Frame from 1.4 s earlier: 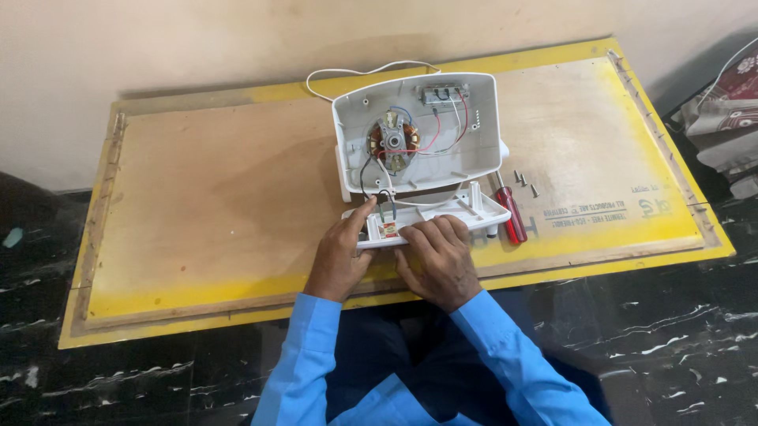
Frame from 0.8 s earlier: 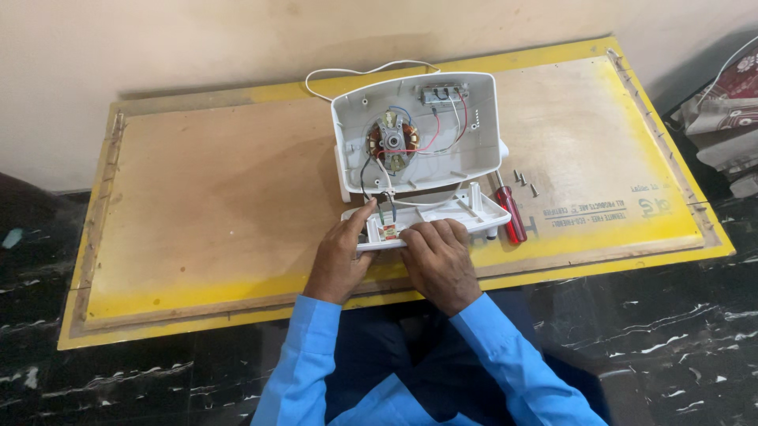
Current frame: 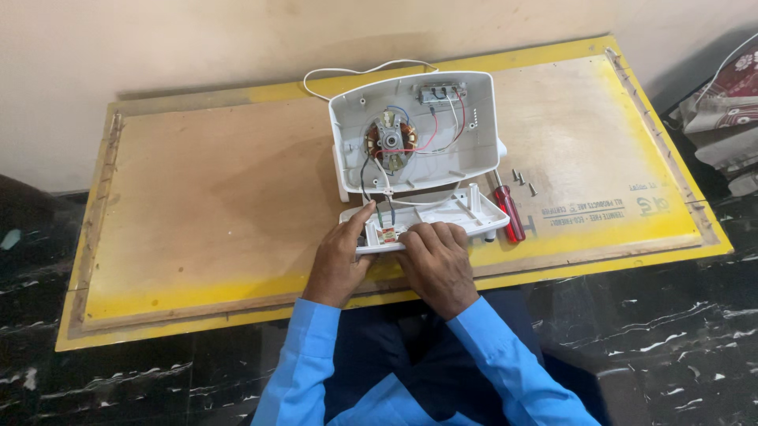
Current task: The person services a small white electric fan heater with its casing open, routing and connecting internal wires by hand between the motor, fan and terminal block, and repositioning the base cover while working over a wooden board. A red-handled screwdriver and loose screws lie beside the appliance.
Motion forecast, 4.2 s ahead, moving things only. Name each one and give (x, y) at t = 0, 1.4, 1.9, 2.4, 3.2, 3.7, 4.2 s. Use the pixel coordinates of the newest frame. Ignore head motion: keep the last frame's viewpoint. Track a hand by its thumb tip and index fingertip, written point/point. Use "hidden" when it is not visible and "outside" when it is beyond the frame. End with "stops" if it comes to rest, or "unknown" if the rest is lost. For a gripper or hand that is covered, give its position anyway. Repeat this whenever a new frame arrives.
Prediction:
left hand: (376, 252)/(373, 202) (375, 253)/(373, 201) (373, 250)/(373, 200) (373, 250)/(373, 199) (372, 249)/(371, 199) (371, 248)/(371, 197) (377, 246)/(360, 192)
right hand: (397, 256)/(404, 241) (390, 254)/(400, 242) (393, 259)/(401, 243) (395, 262)/(403, 244) (391, 261)/(398, 241) (390, 249)/(399, 238) (390, 245)/(398, 224)

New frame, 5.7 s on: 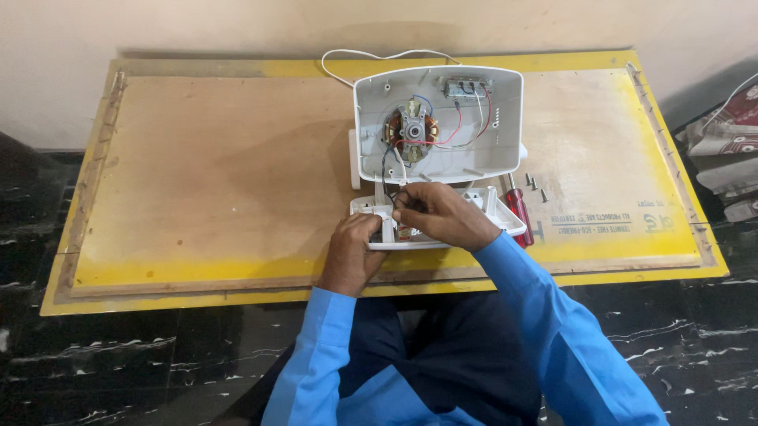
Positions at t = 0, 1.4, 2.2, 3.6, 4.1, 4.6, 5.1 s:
black spliced wire: (396, 204) (393, 201) (395, 206) (406, 191) (408, 190) (418, 193) (422, 191)
left hand: (389, 245)/(383, 232) (388, 262)/(387, 233) (400, 258)/(375, 214) (403, 190)/(401, 186) (412, 192)/(409, 187) (421, 198)/(416, 189) (426, 200)/(412, 166)
right hand: (395, 218)/(400, 220) (397, 208)/(388, 167) (404, 209)/(397, 203) (413, 195)/(410, 191) (416, 198)/(409, 191) (431, 200)/(428, 190) (433, 200)/(429, 191)

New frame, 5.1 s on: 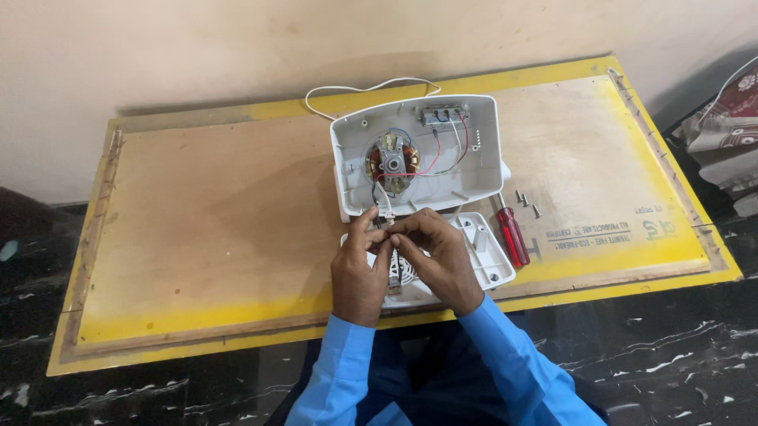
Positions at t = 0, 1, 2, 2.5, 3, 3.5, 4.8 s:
left hand: (392, 240)/(373, 208) (394, 245)/(380, 219) (396, 248)/(384, 227) (380, 234)/(374, 224) (374, 234)/(372, 226) (375, 238)/(374, 231) (372, 232)/(373, 231)
right hand: (396, 241)/(393, 231) (405, 237)/(395, 239) (412, 243)/(398, 238) (386, 244)/(386, 230) stops

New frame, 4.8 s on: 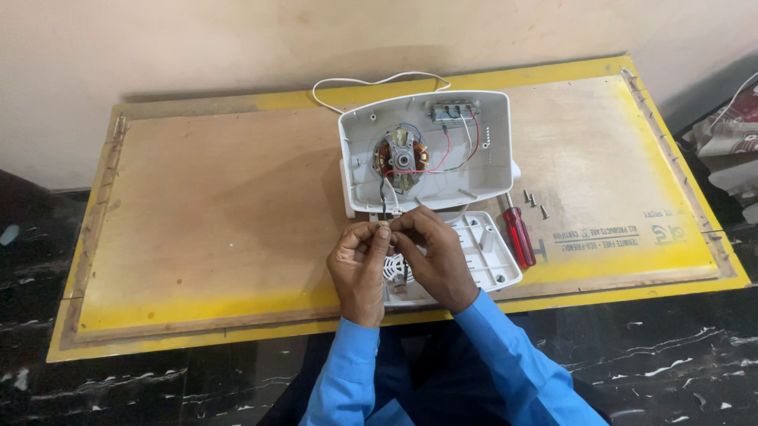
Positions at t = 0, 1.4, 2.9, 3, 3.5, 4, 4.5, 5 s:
left hand: (385, 229)/(385, 228) (402, 241)/(396, 239) stops

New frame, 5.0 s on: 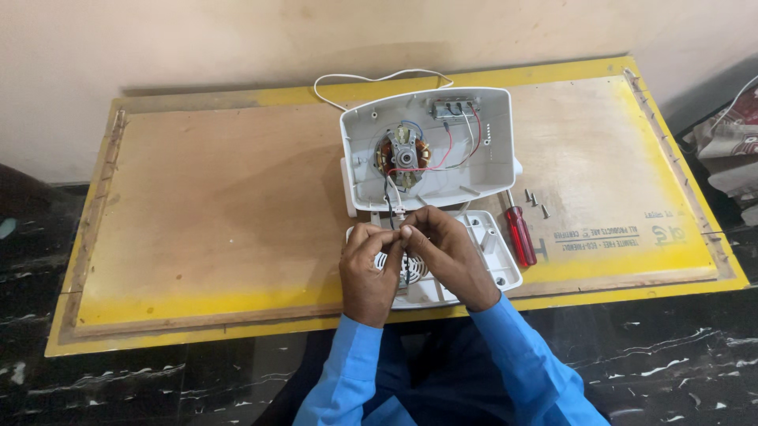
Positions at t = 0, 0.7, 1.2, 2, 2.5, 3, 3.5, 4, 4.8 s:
white plastic base cover: (432, 260) (432, 260) (432, 260) (432, 260) (427, 253) (427, 237) stops
black spliced wire: (399, 231) (398, 239) (393, 247) (397, 235) (404, 221) (411, 198) (416, 201) (393, 211) (383, 213)
left hand: (405, 239)/(399, 236) (402, 249)/(399, 238) (373, 260)/(376, 247) (394, 327)/(369, 289) (377, 295)/(365, 273) (373, 267)/(360, 247) stops
right hand: (407, 230)/(404, 232) (405, 243)/(402, 234) (402, 255)/(392, 236) (401, 245)/(401, 244) (411, 218)/(406, 221) (425, 203)/(418, 201) (416, 212)/(412, 208) (404, 208)/(399, 205) (387, 221)/(390, 180)

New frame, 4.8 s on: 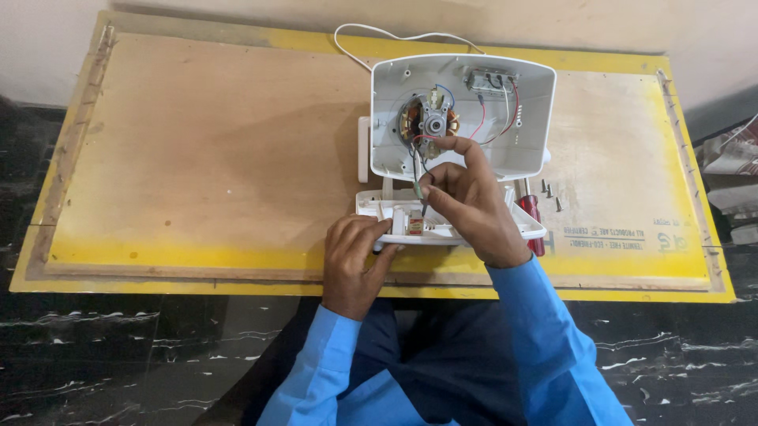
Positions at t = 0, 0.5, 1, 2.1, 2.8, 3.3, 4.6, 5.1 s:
white plastic base cover: (447, 219) (448, 220) (447, 220) (450, 227) (449, 228) (447, 235) (447, 250) (447, 250)
black spliced wire: (420, 183) (440, 172) (441, 171) (431, 185) (433, 178) (433, 193) (411, 212) (414, 217)
left hand: (395, 248)/(387, 223) (395, 247)/(388, 223) (397, 249)/(388, 224) (402, 263)/(391, 240) (401, 265)/(388, 243) (401, 279)/(388, 257) (399, 248)/(389, 237) (404, 200)/(399, 197)
right hand: (425, 194)/(435, 145) (438, 171)/(438, 149) (452, 171)/(452, 165) (417, 195)/(422, 179) (462, 152)/(459, 151) (447, 203)/(450, 194) (423, 214)/(407, 205) (428, 224)/(409, 213)

